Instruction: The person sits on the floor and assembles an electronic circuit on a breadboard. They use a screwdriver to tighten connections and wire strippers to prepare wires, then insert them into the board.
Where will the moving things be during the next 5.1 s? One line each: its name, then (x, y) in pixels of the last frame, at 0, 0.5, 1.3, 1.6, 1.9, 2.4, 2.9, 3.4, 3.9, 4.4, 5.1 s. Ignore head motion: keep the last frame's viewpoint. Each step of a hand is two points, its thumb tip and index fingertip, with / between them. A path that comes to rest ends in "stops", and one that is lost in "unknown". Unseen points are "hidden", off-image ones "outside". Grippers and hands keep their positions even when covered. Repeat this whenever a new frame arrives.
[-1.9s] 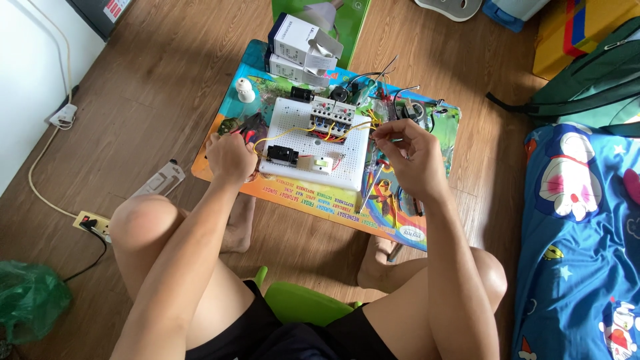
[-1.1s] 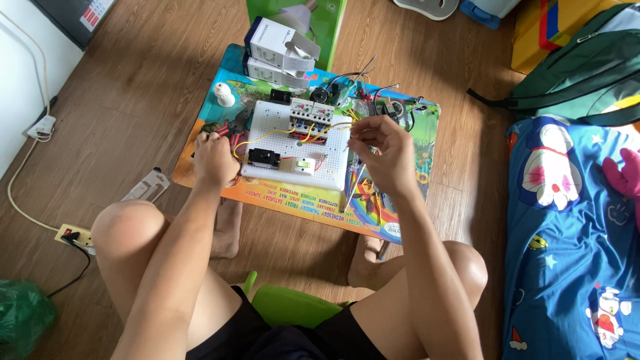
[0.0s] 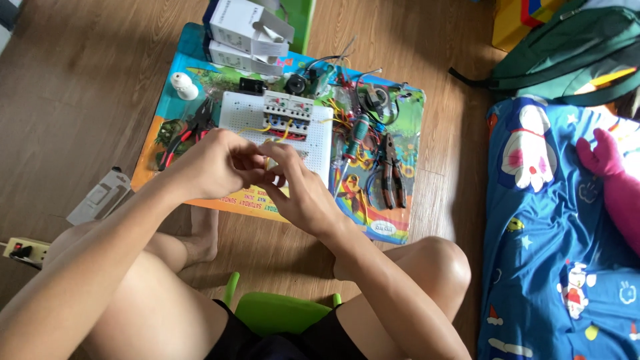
green-handled screwdriver: (351, 152) (330, 134) (357, 137) (322, 118) (146, 124) (145, 123) (139, 122) (132, 116) (145, 123) (150, 123) (136, 132)
short yellow wire: (268, 160) (202, 128) (230, 127) (226, 127) (230, 127) (225, 126) (226, 130) (226, 131) (225, 132) (227, 134) (239, 131)
left hand: (266, 178)/(261, 181) (168, 146)/(165, 146) (188, 134)/(188, 132) (188, 132)/(188, 130) (195, 134)/(195, 132) (194, 126)/(195, 130) (196, 136)/(196, 137) (201, 144)/(199, 134) (199, 147)/(190, 141) (202, 146)/(202, 143) (214, 147)/(215, 149)
right hand: (265, 183)/(262, 148) (330, 125)/(351, 109) (368, 119)/(376, 94) (342, 110)/(357, 54) (183, 125)/(175, 84) (181, 124)/(174, 83) (166, 123)/(173, 83) (176, 113)/(156, 73) (179, 123)/(169, 75) (192, 119)/(179, 78) (179, 125)/(164, 97)

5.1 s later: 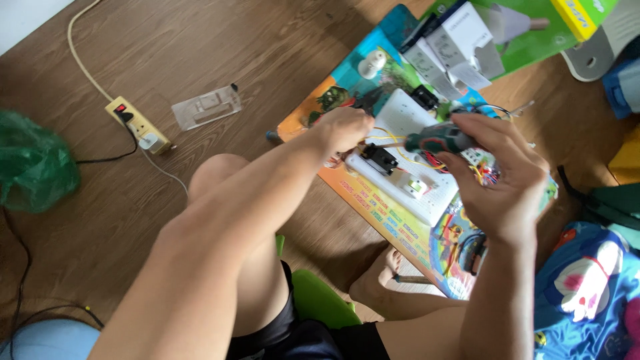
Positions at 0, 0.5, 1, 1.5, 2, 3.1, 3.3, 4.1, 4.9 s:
green-handled screwdriver: (420, 142) (439, 145) (442, 146) (444, 150) (447, 154) (443, 155) (443, 150) (444, 146) (448, 142)
short yellow wire: (388, 135) (385, 141) (385, 142) (383, 145) (382, 143) stops
left hand: (355, 134)/(356, 138) (347, 130)/(358, 138) (353, 125)/(383, 127) (352, 123)/(382, 126) (351, 129)/(384, 126) (353, 129)/(382, 126) (353, 128)/(385, 124) (352, 130)/(384, 126) (355, 128)/(376, 129)
right hand: (440, 148)/(457, 121) (455, 151)/(471, 122) (455, 151)/(473, 122) (456, 153)/(485, 125) (452, 156)/(466, 145) (445, 165)/(462, 130) (441, 149)/(481, 119) (437, 140)/(481, 113) (425, 141)/(484, 112)

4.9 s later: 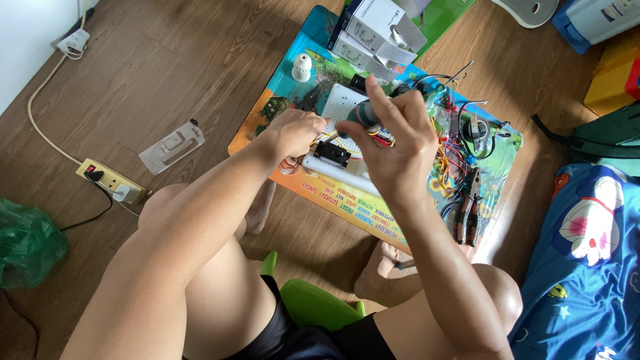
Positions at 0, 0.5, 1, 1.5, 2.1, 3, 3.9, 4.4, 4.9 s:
green-handled screwdriver: (354, 118) (346, 124) (340, 125) (343, 120) (343, 119) (347, 114) (344, 116) (341, 114) (336, 123)
left hand: (302, 130)/(324, 125) (305, 139)/(309, 140) stops
right hand: (338, 123)/(371, 82) (351, 124)/(359, 80) (357, 122)/(353, 76) (339, 118)/(352, 90) (336, 125)/(348, 87) (335, 116)/(350, 82) (340, 114)/(343, 74) (332, 113)/(349, 72) (341, 124)/(338, 79)

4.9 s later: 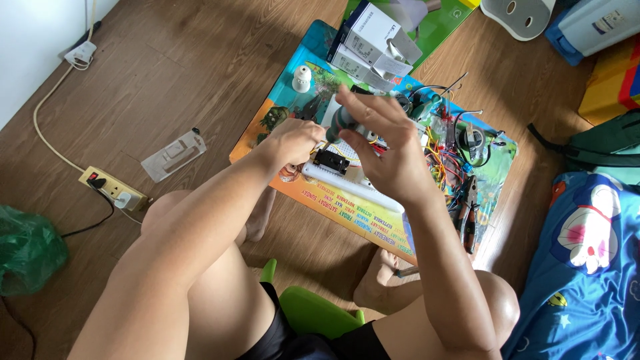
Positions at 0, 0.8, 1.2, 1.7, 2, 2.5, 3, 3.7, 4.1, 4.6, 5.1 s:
green-handled screwdriver: (336, 129) (345, 123) (351, 125) (351, 124) (349, 126) stops
left hand: (303, 144)/(308, 146) (313, 146)/(314, 149) (327, 179)/(324, 148) (329, 174)/(328, 143) (329, 175)/(326, 144) (329, 174)/(325, 144) (330, 177)/(327, 142) (331, 176)/(325, 136) (331, 176)/(324, 137) (327, 172)/(329, 133) (330, 176)/(324, 138)
right hand: (341, 130)/(338, 88) (337, 123)/(348, 88) (353, 125)/(355, 85) (348, 119)/(368, 90) (345, 126)/(348, 89) (338, 126)/(346, 93) (333, 133)/(342, 100) (335, 125)/(351, 91) (342, 132)/(348, 95) (337, 130)/(349, 94) (344, 131)/(354, 89)

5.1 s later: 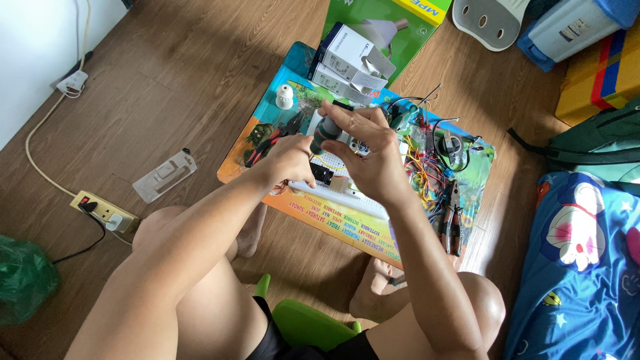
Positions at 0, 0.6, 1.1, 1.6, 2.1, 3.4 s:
green-handled screwdriver: (321, 138) (318, 142) (317, 142) (318, 142) (317, 140) (362, 139)
left hand: (316, 187)/(309, 152) (315, 187)/(310, 149) (318, 188)/(310, 153) (316, 188)/(314, 148) (320, 190)/(310, 152) (286, 160)/(291, 158)
right hand: (320, 144)/(326, 105) (317, 148)/(322, 115) (312, 142)/(322, 113) (317, 144)/(327, 112) (312, 142)/(319, 114) (360, 132)/(382, 99)

